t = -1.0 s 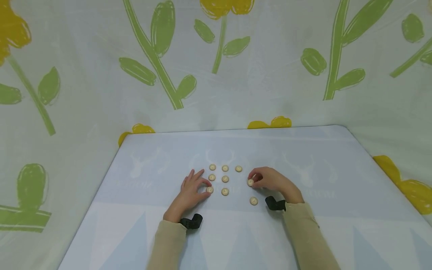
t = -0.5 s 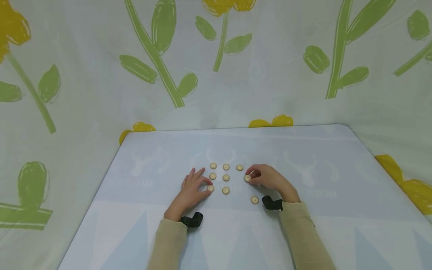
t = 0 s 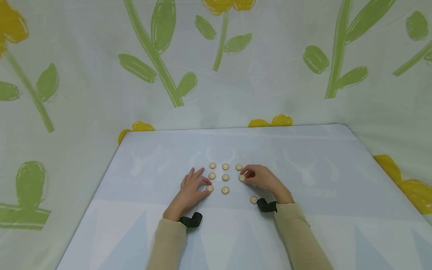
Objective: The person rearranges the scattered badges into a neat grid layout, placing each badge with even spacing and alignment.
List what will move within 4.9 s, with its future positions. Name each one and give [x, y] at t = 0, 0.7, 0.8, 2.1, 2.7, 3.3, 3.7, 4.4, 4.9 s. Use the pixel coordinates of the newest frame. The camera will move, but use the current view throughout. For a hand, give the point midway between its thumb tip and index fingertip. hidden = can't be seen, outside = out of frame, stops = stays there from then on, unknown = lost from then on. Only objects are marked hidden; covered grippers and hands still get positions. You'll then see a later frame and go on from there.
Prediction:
right hand: [242, 179] [241, 180] [241, 181] [241, 181] [241, 180] [246, 167] [249, 162] [249, 176] [256, 194]

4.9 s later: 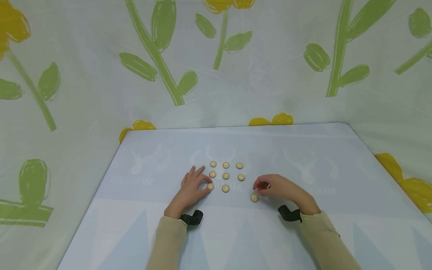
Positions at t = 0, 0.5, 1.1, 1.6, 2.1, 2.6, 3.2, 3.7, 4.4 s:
round cream badge: [254, 198] [254, 199] [253, 199] [251, 197] [246, 193] [244, 190] [242, 190] [242, 189] hidden
right hand: [256, 193] [257, 202] [252, 201] [249, 201] [245, 196] [243, 194] stops

